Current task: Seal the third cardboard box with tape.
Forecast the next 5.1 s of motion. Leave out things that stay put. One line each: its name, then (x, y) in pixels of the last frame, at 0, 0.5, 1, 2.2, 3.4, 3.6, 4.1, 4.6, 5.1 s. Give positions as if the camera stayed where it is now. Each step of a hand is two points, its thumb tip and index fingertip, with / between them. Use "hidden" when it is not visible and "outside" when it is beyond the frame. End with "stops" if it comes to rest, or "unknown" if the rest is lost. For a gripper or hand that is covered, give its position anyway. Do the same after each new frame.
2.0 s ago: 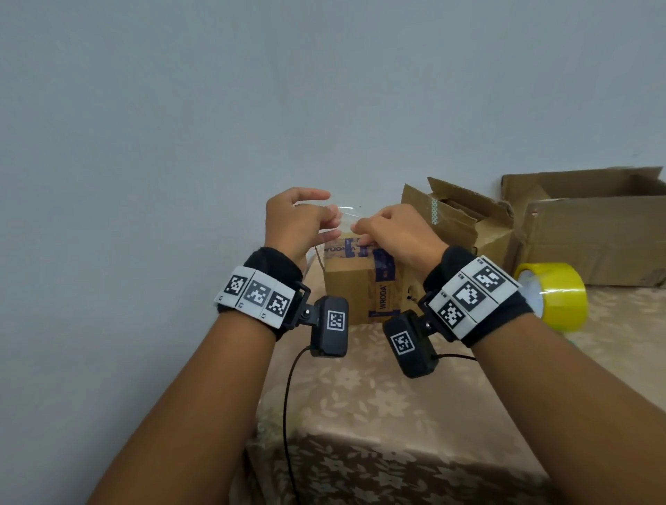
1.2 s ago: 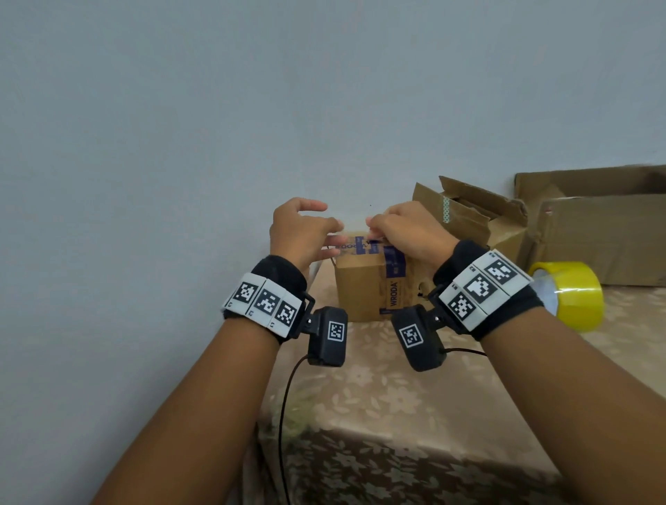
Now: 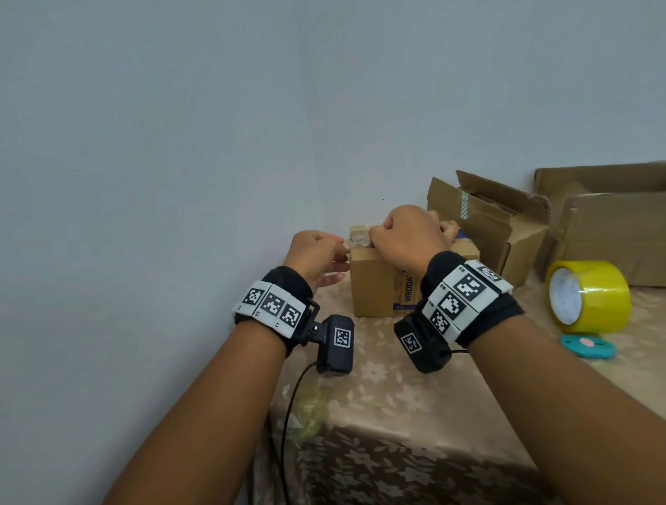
yellow tape roll: (588, 297) (588, 297) (588, 297) (588, 297) (588, 297) (588, 297) (597, 294) (566, 314) (541, 301)
left hand: (338, 254)/(344, 243) (356, 234)/(357, 229) (357, 234)/(359, 229) (396, 234)/(403, 216) (599, 238)/(581, 245) (606, 270)/(585, 257) (590, 258)/(598, 266) (554, 245)/(574, 247) (530, 227)/(539, 233)
right hand: (382, 230)/(390, 244) (379, 229)/(391, 241) (379, 227)/(393, 241) (401, 229)/(396, 219) (629, 217)/(610, 213) (613, 228)/(594, 224) (598, 229)/(573, 245) (579, 218)/(547, 268) (532, 297)/(516, 251)

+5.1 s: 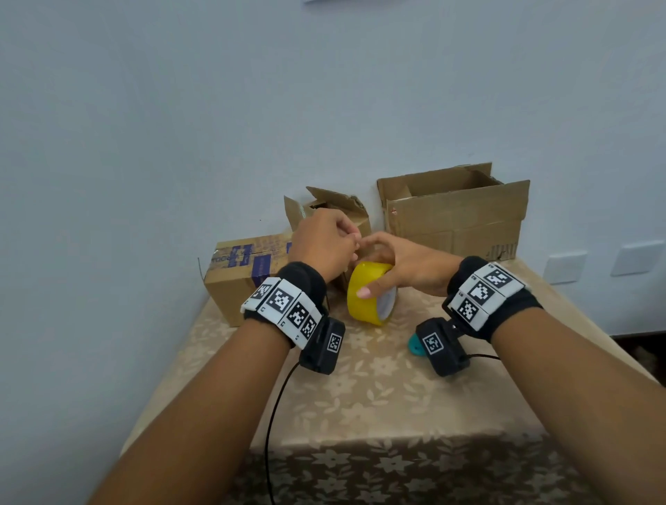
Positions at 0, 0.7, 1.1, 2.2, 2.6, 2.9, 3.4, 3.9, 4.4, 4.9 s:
yellow tape roll: (371, 294) (378, 283) (378, 284) (370, 290) (328, 303) stops
strip of clear tape: hidden (360, 228) (360, 228) (350, 231) (327, 227) (309, 221) (294, 232) (283, 231) (287, 236) (291, 238)
left hand: (355, 233)/(359, 238) (345, 211)/(349, 215) (348, 211)/(350, 213) (336, 216)/(337, 216) (311, 217)/(311, 216) (282, 213)/(284, 212) (274, 227)/(274, 228) (290, 237)/(276, 235) (291, 233)/(273, 238) (285, 230)/(276, 238)
right hand: (361, 292)/(355, 254) (362, 286)/(368, 251) (367, 289)/(365, 256) (355, 277)/(359, 251) (350, 233)/(342, 233) (329, 227)/(328, 225) (315, 236)/(309, 239) (282, 215)/(299, 237) (286, 234)/(299, 229) (308, 251)/(302, 234)

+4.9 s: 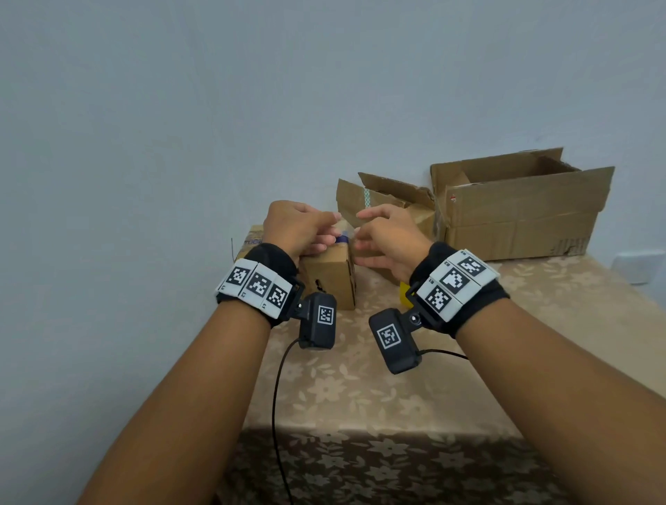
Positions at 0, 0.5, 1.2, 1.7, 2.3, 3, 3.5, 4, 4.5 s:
yellow tape roll: (406, 293) (406, 293) (406, 293) (406, 293) (406, 293) (406, 293) (406, 293) (465, 283) (463, 272)
strip of clear tape: (346, 222) (347, 222) (345, 228) (342, 230) (332, 235) hidden hidden hidden hidden
left hand: (340, 214)/(330, 222) (341, 211)/(332, 217) (336, 223)/(319, 212) (333, 226)/(321, 218) (317, 235)/(318, 215) (334, 229)/(332, 208) (431, 243)/(411, 241) (430, 252)/(415, 246) (432, 246)/(422, 235)
right hand: (363, 237)/(357, 219) (365, 233)/(353, 219) (357, 244)/(352, 226) (356, 241)/(348, 230) (333, 227)/(338, 243) (374, 199)/(373, 206) (464, 240)/(464, 255) (445, 233)/(440, 244) (436, 202)/(428, 219)

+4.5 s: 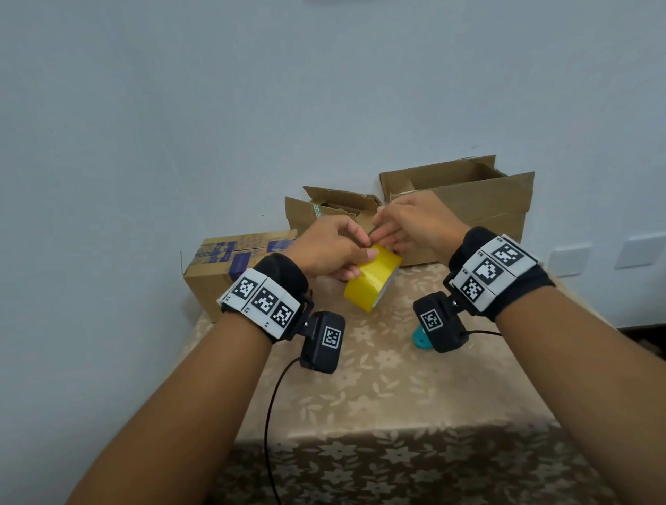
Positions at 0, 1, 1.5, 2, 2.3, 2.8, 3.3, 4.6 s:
yellow tape roll: (373, 278) (368, 232) (362, 235) (361, 233) (360, 231) (360, 228) stops
left hand: (375, 252)/(366, 242) (351, 205)/(357, 202) (351, 207)/(346, 210) (348, 207)/(343, 211) (347, 203)/(342, 207) (352, 198)/(356, 206) (344, 203)/(355, 205) (342, 209)/(350, 222)
right hand: (379, 210)/(373, 225) (387, 171)/(373, 202) (374, 178)/(364, 204) (366, 182)/(364, 207) (365, 181)/(366, 204) (364, 178)/(364, 201) (365, 178)/(364, 199) (368, 175)/(360, 196)

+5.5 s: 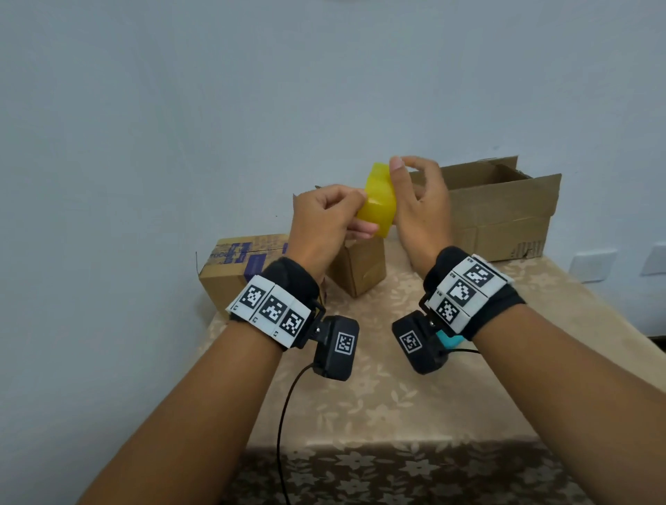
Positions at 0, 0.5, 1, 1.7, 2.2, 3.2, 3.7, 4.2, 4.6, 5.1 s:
yellow tape roll: (381, 200) (390, 196) (379, 200) (386, 196) (386, 198) (387, 201) (390, 199) (392, 197) (393, 195) (392, 191)
left hand: (360, 194)/(368, 205) (374, 201)/(383, 196) (360, 210)/(375, 200) (374, 202)/(390, 204) (363, 205)/(383, 194) (371, 206)/(374, 232) (377, 204)/(376, 235) (376, 203)/(380, 232) (379, 201)/(382, 225) (378, 199)/(382, 226)
right hand: (396, 157)/(399, 159) (413, 155)/(391, 146) (402, 160)/(375, 159) (408, 154)/(381, 153) (407, 154)/(379, 154) (406, 159)/(378, 163) (409, 158)/(381, 163) (411, 154)/(382, 159) stops

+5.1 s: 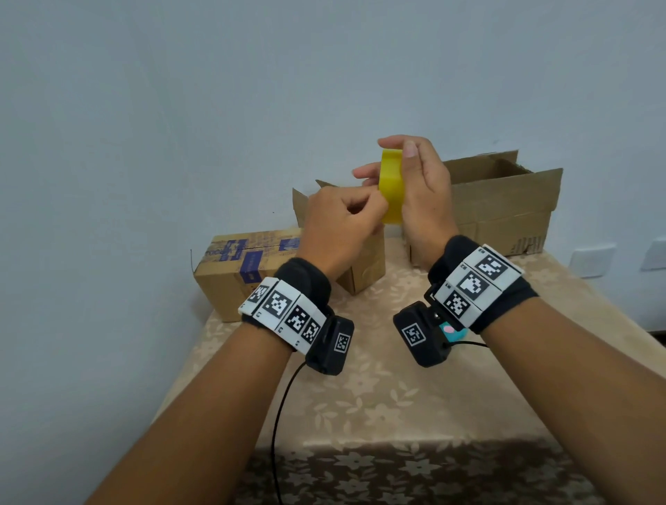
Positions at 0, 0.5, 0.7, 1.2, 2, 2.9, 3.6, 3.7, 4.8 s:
yellow tape roll: (391, 186) (387, 189) (389, 185) (373, 165) (365, 159) (363, 165) stops
left hand: (377, 195)/(381, 222) (369, 201)/(378, 225) (377, 193)/(388, 198) (357, 180)/(374, 165) (357, 176)/(374, 168) (354, 188)/(367, 206) (357, 174)/(374, 186) (356, 176)/(372, 187) (364, 174)/(381, 187)
right hand: (413, 144)/(383, 149) (408, 146)/(378, 151) (407, 135)/(385, 127) (378, 167)/(380, 122) (368, 170)/(363, 135) (365, 175)/(365, 131) (365, 182)/(369, 138) (362, 181)/(367, 138) (372, 174)/(374, 141)

